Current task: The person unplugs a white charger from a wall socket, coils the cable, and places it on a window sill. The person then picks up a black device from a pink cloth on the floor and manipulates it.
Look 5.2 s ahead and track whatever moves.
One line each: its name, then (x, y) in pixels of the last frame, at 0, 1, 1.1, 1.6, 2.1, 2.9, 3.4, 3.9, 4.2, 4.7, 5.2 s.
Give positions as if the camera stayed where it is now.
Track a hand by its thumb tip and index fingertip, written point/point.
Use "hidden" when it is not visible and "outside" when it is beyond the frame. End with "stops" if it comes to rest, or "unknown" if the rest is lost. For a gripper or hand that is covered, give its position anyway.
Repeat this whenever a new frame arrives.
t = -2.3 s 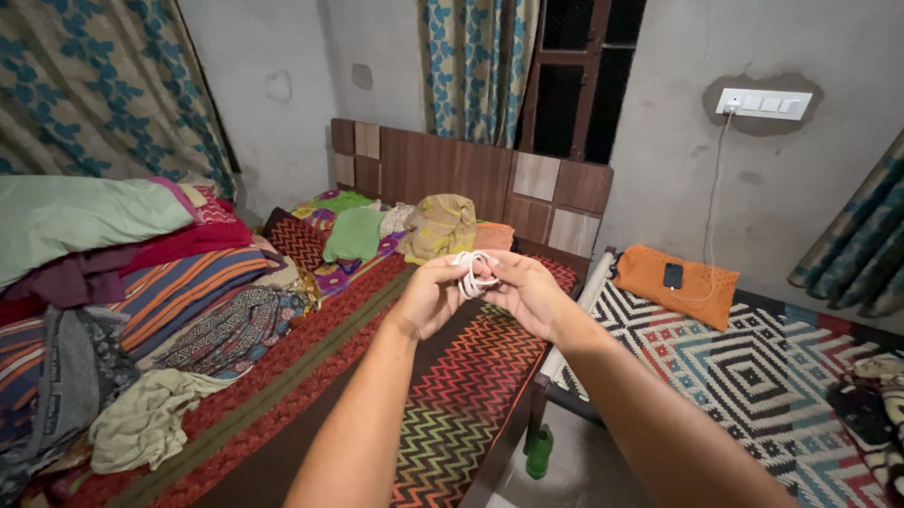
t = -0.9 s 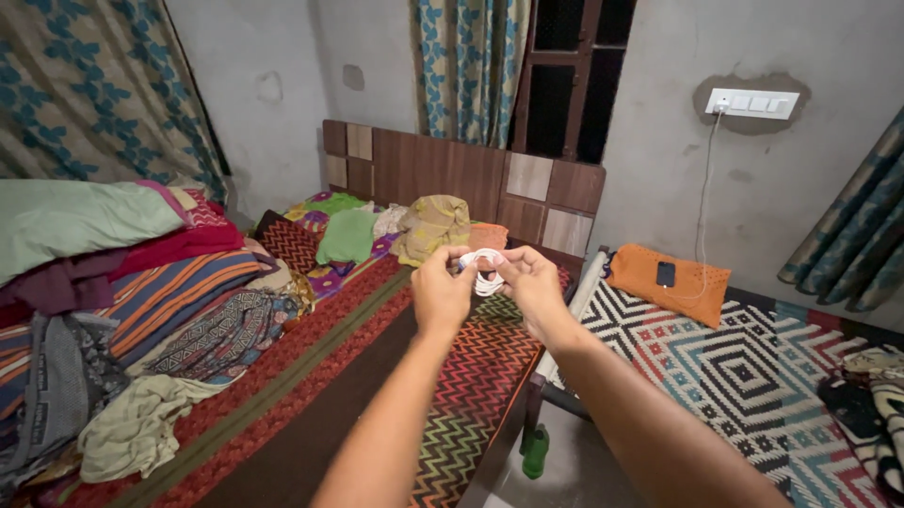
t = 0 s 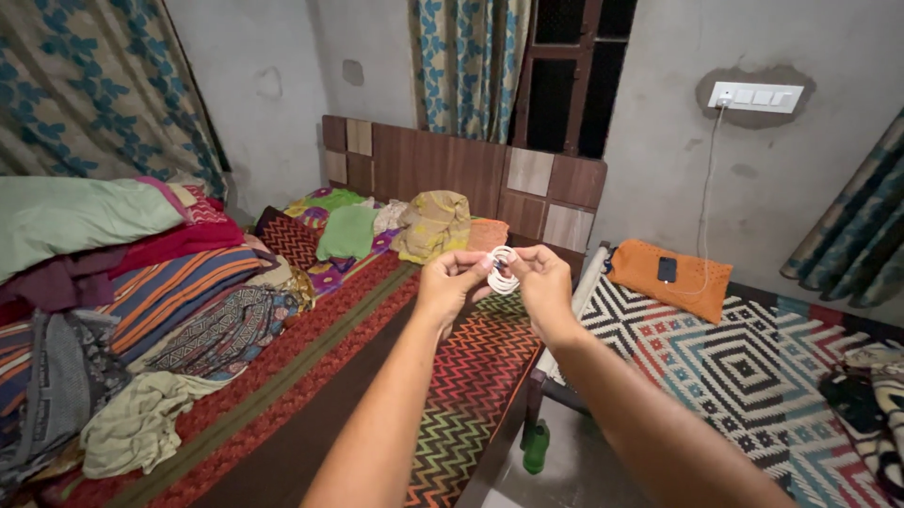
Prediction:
coiled white cable: (501, 270) (475, 271) (477, 271) (484, 269) (477, 272) (483, 275) (476, 279) (479, 280) (473, 275) (478, 282) (469, 277)
left hand: (487, 262)/(487, 257) (479, 272)/(474, 254) (479, 271)/(475, 254) (477, 268)/(474, 255) (473, 275)/(467, 258) (476, 266)/(478, 255) (472, 268)/(464, 261) (476, 274)/(474, 262) (469, 274)/(465, 260) (464, 272)/(473, 269) (454, 269)/(462, 272)
right hand: (511, 254)/(510, 252) (486, 261)/(484, 255) (489, 258)/(487, 255) (497, 257)/(492, 252) (494, 257)/(486, 254) (496, 254)/(493, 254) (484, 272)/(485, 262) (488, 269)/(492, 259) (485, 276)/(488, 259) (491, 274)/(492, 266) (482, 276)/(480, 266)

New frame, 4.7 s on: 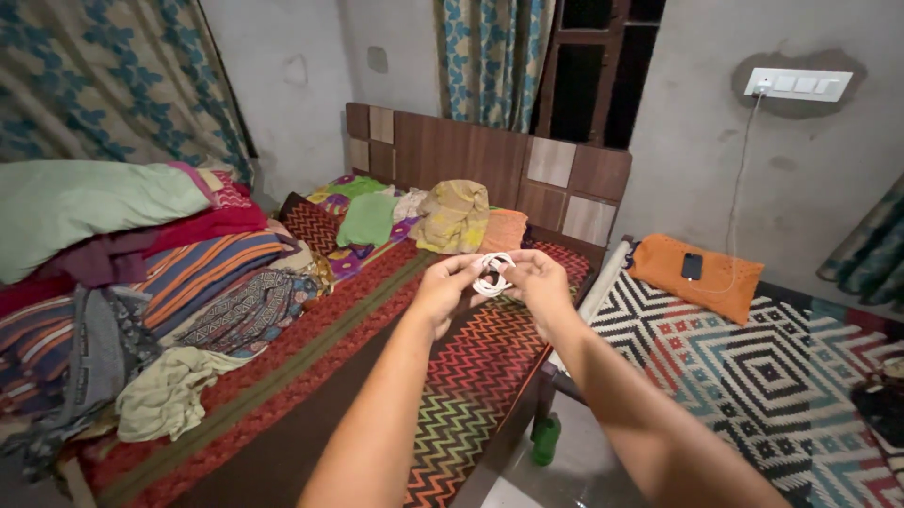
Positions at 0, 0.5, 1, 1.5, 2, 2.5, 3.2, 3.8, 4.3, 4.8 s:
coiled white cable: (492, 274) (482, 268) (474, 265) (480, 265) (469, 276) (478, 282) (476, 303) (467, 318) (426, 324) (417, 343)
left hand: (477, 263)/(486, 260) (467, 260)/(476, 263) (457, 263)/(469, 265) (462, 272)/(475, 267) (450, 267)/(469, 283) (449, 279)/(468, 287) (466, 302)/(470, 293) (443, 313)/(448, 307) (399, 334)/(392, 325) (393, 356)/(380, 343)
right hand: (504, 265)/(507, 257) (495, 267)/(494, 258) (488, 259)/(481, 255) (494, 258)/(490, 254) (484, 265)/(477, 265) (490, 273)/(490, 271) (483, 302)/(486, 290) (476, 319)/(478, 307) (437, 321)/(437, 313) (426, 339)/(426, 332)

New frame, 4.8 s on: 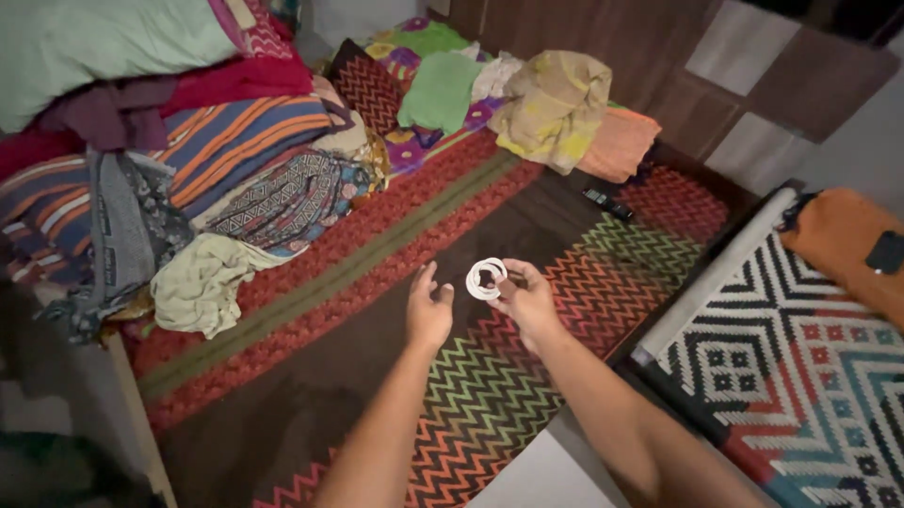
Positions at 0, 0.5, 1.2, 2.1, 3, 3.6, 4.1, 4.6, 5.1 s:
coiled white cable: (486, 278) (475, 306) (465, 325) (531, 272) (865, 369) outside outside hidden hidden
white charger adapter: hidden hidden (432, 322) (526, 286) outside outside outside outside hidden
left hand: (449, 286)/(432, 262) (447, 332)/(435, 300) (435, 357)/(439, 340) (495, 280)/(488, 269) (792, 349)/(782, 330) outside outside outside unknown
right hand: (501, 277)/(501, 264) (488, 306)/(488, 295) (477, 325)/(476, 317) (546, 277)/(551, 263) (888, 394)/(890, 375) outside outside unknown

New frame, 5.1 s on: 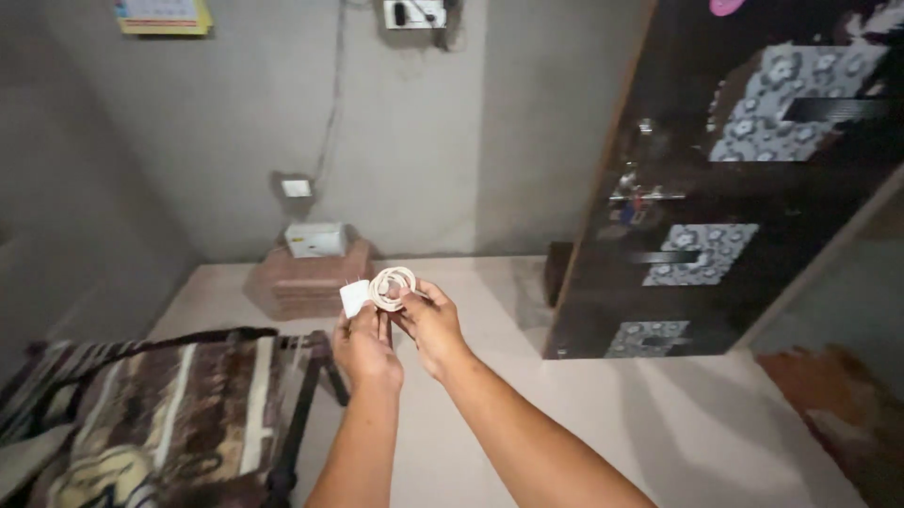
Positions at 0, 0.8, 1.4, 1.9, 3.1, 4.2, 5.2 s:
coiled white cable: (393, 288) (461, 200) (467, 163) (446, 143) (228, 95) (44, 112) outside
white charger adapter: (356, 296) (431, 205) (442, 168) (422, 156) (207, 120) (21, 135) outside
left hand: (369, 308)/(355, 301) (439, 221)/(430, 217) (449, 184)/(444, 182) (424, 180)/(417, 180) (198, 177)/(186, 184) (19, 210)/(10, 221) outside
right hand: (405, 292)/(401, 283) (470, 213)/(468, 207) (475, 174)/(476, 171) (449, 165)/(445, 165) (219, 159)/(211, 162) (46, 190)/(36, 195) outside

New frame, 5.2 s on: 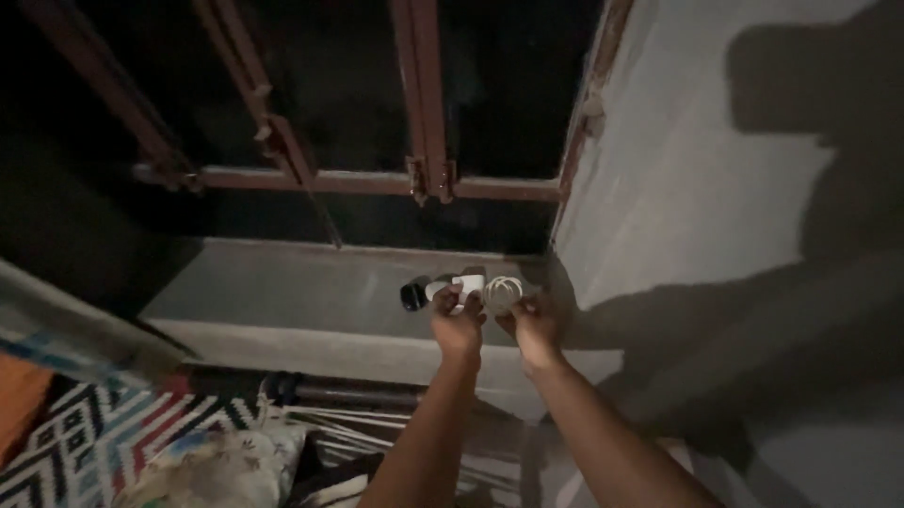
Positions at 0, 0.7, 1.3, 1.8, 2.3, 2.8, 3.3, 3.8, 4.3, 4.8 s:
coiled white cable: (503, 294) (504, 273) (510, 290) (534, 324) (534, 324) (534, 324) hidden hidden hidden hidden
white charger adapter: (469, 286) (483, 275) (484, 281) (506, 314) (506, 314) (506, 314) hidden hidden hidden hidden
left hand: (474, 295)/(462, 288) (488, 305)/(478, 293) (490, 318)/(461, 286) (483, 322)/(456, 288) (435, 384)/(402, 351) (294, 506)/(232, 493) outside outside unknown
right hand: (515, 304)/(517, 303) (513, 303)/(514, 296) (504, 314)/(505, 295) (495, 320)/(509, 287) (450, 380)/(456, 333) (317, 497)/(308, 439) outside outside outside unknown

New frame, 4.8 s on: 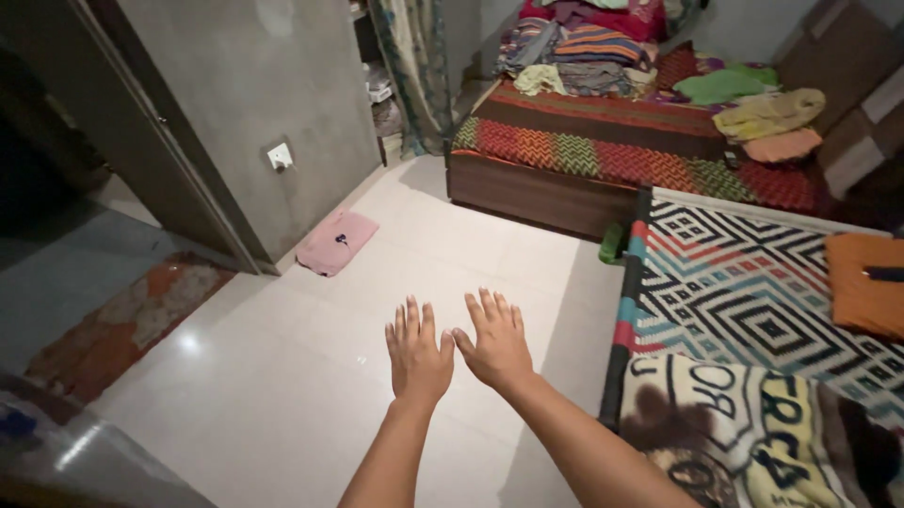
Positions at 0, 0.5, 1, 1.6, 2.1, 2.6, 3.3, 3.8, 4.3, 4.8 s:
left hand: (448, 333)/(426, 305) (412, 281)/(394, 258) (402, 228)/(389, 210) (398, 181)/(385, 166) (390, 147)/(380, 131) (381, 120)/(374, 107) (370, 97)/(364, 87) (367, 92)/(363, 82) (372, 96)/(366, 86) (375, 102)/(370, 91)
right hand: (456, 332)/(471, 295) (419, 278)/(432, 248) (407, 227)/(420, 204) (401, 174)/(411, 153) (388, 139)/(402, 121) (385, 115)/(397, 99) (374, 89)/(383, 74) (372, 89)/(383, 76) (381, 96)/(391, 84) (381, 101)/(389, 90)

